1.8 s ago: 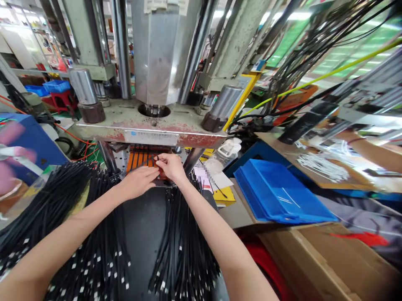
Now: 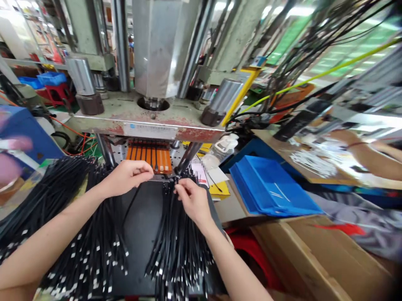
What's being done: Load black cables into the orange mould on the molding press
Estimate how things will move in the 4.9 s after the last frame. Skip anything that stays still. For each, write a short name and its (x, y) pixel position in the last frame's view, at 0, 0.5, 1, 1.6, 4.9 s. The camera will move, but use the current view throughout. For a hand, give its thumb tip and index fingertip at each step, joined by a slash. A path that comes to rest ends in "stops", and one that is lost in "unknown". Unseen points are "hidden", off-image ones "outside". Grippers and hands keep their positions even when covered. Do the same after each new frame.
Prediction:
pair of black cables: (136, 192) (174, 175) (165, 174) (166, 154) (167, 153)
left hand: (153, 177)/(151, 178) (188, 165)/(174, 163) (199, 142)/(179, 140) (161, 179)/(170, 172) unknown
right hand: (178, 186)/(177, 188) (168, 180)/(162, 189) (160, 194)/(157, 194) (165, 151)/(162, 152) (237, 228)/(236, 222)

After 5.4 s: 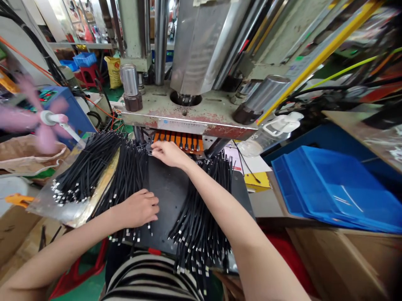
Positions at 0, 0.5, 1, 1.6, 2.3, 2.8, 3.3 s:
pair of black cables: hidden hidden hidden (180, 171) (145, 173) (140, 179) (144, 184)
left hand: (156, 219)/(152, 215) (144, 184)/(142, 184) (144, 173)/(137, 171) (192, 157)/(188, 163) (131, 143)/(126, 148) (124, 150)/(118, 144) (127, 145)/(125, 147)
right hand: (154, 152)/(149, 149) (200, 176)/(210, 181) (206, 177)/(212, 184) (187, 167)/(186, 171) (161, 204)/(169, 207) (157, 150)/(154, 144) (237, 169)/(235, 172)

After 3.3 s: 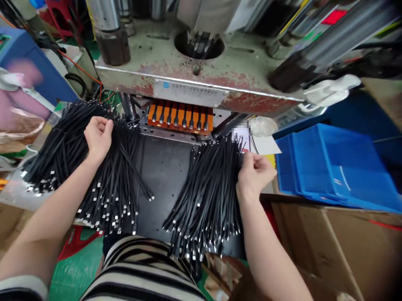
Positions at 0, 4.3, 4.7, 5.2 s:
bunch of black cables: hidden (178, 124) (175, 148) (160, 192)
left hand: (111, 122)/(108, 124) (184, 96)/(183, 103) (193, 140)/(189, 140) (168, 172)/(163, 194)
right hand: (247, 154)/(242, 157) (193, 102)/(190, 107) (204, 136)/(203, 133) (245, 148)/(240, 155)

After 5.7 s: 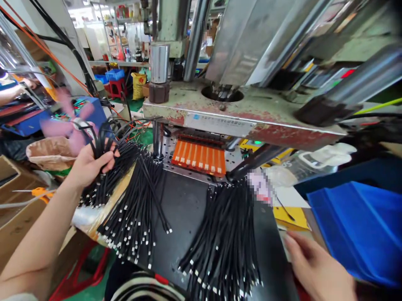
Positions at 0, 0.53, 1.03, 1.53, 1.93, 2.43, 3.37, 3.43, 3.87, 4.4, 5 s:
pair of black cables: (155, 196) (155, 197) (167, 176) (187, 141) (182, 145) (179, 149) (187, 146) stops
bunch of black cables: (100, 153) (101, 170) hidden hidden hidden hidden hidden hidden hidden hidden hidden
pair of black cables: hidden hidden hidden hidden hidden hidden (169, 176) (172, 178) (222, 175) (224, 139) (194, 148)
left hand: (114, 152)/(114, 148) (117, 167)/(111, 155) (173, 178)/(171, 182) (179, 157)/(181, 157) (177, 168)/(185, 157) (191, 134)/(193, 133) (183, 158)/(178, 159) (193, 160)/(190, 161) (249, 159)/(231, 165) (226, 139)/(232, 132) (191, 165)/(198, 156)

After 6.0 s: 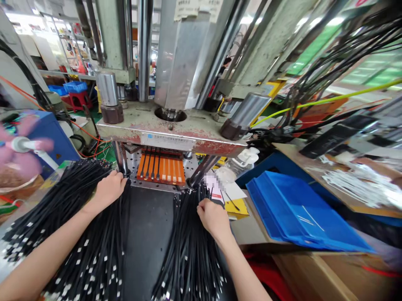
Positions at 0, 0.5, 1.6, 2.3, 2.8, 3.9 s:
pair of black cables: hidden (135, 212) (175, 166) (167, 169) (168, 164) (168, 164)
left hand: (124, 179)/(120, 183) (149, 186)/(147, 190) (176, 167)/(175, 161) (170, 158)/(170, 156) (145, 165)/(144, 163) (195, 168)/(192, 173)
right hand: (199, 206)/(201, 206) (200, 201)/(201, 206) (168, 163)/(168, 168) (170, 165)/(170, 166) (189, 184)/(191, 189) (170, 199)/(169, 203)

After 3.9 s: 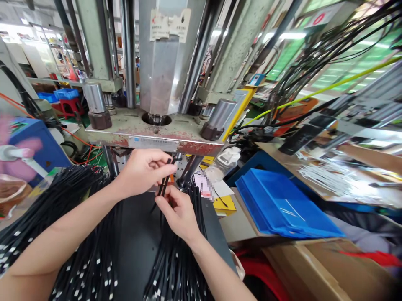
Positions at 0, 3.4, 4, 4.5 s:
pair of black cables: (163, 186) (168, 168) stops
left hand: (174, 168)/(172, 172) outside unknown

